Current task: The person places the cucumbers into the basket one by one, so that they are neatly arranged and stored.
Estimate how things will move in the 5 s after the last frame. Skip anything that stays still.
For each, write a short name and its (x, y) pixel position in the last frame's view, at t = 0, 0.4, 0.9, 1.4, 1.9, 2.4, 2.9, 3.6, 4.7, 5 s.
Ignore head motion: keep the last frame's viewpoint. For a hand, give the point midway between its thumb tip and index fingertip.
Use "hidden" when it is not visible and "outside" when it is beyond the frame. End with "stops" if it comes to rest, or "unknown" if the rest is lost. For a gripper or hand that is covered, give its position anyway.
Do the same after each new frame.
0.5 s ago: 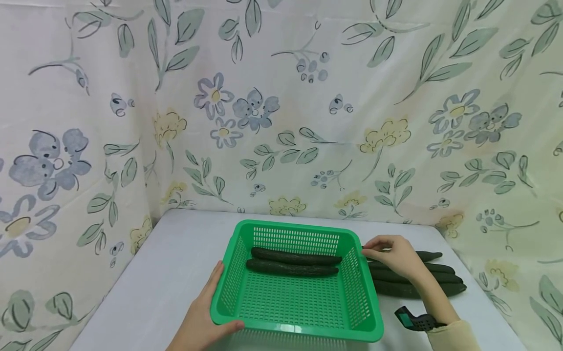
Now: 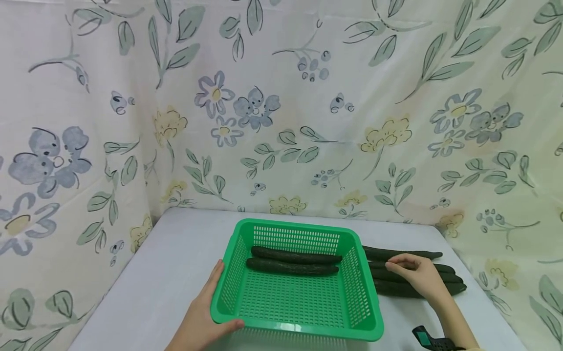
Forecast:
dark green cucumber: (411, 291) (411, 291) (411, 291) (411, 291) (411, 291) (415, 292) (420, 299) (422, 303) (427, 298) (430, 298)
right hand: (387, 265) (404, 272) (430, 280) (456, 281) (460, 287) (457, 289) (444, 301) (445, 307) (455, 299) (462, 301)

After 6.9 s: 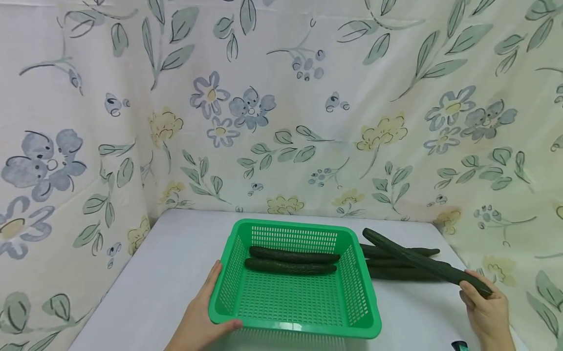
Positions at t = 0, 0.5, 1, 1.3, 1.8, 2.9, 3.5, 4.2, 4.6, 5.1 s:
dark green cucumber: (426, 264) (401, 249) (382, 235) (366, 230) (348, 220) (304, 224) (296, 244) (292, 260) (292, 263) (293, 273)
right hand: (465, 276) (439, 259) (416, 243) (402, 237) (383, 224) (336, 225) (318, 239) (310, 251) (312, 255) (319, 271)

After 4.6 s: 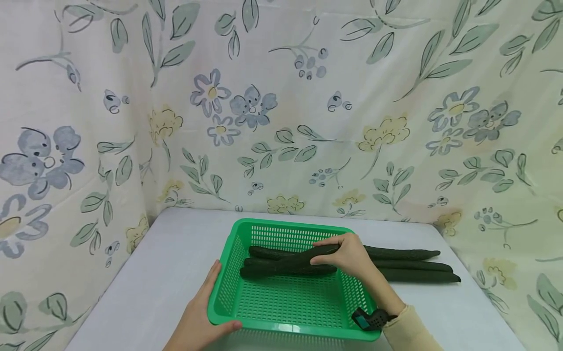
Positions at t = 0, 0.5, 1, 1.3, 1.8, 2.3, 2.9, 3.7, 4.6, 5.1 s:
dark green cucumber: (292, 264) (292, 273) (293, 279) stops
right hand: (312, 256) (319, 272) (325, 287) (329, 287) (327, 275) (354, 269) (384, 265) (393, 265) (438, 273) (450, 271)

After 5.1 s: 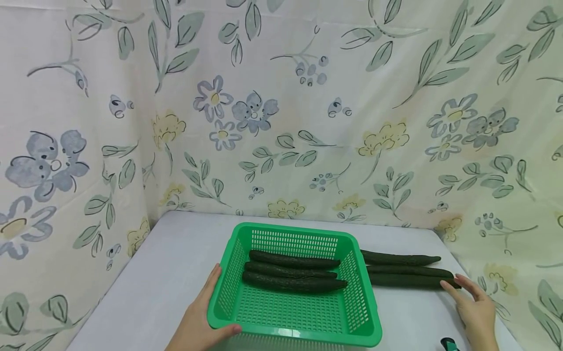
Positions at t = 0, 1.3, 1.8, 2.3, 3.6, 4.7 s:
dark green cucumber: (413, 281) (410, 284) (412, 283) (415, 286) (432, 269) (436, 252)
right hand: (451, 276) (434, 292) (438, 290) (438, 292) (465, 282) (468, 265)

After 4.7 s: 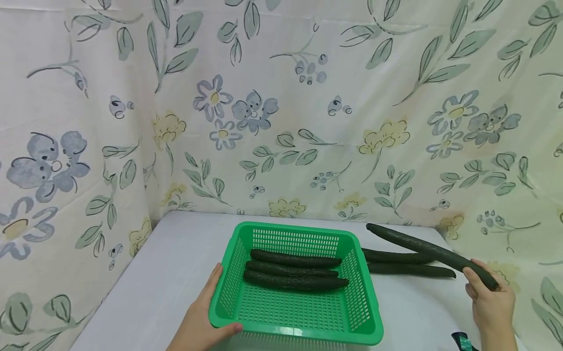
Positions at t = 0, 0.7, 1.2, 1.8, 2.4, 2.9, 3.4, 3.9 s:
dark green cucumber: (434, 251) (421, 240) (408, 236) (384, 237) (363, 228) (336, 217) (310, 223) (294, 240)
right hand: (469, 263) (456, 252) (442, 248) (419, 247) (397, 234) (370, 220) (340, 223) (318, 236)

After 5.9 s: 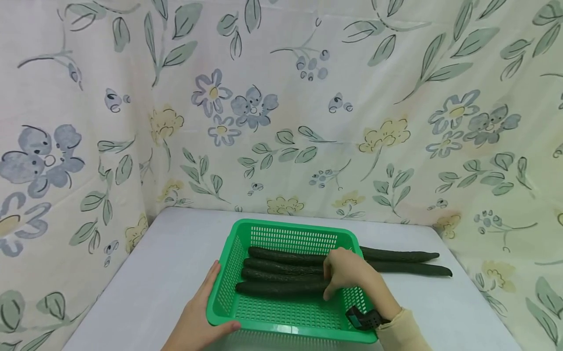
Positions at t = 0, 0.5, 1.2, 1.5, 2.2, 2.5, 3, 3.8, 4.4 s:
right hand: (325, 293) (330, 304) (331, 295) (330, 290) (344, 273) (353, 267) (366, 260) (411, 256) (434, 261)

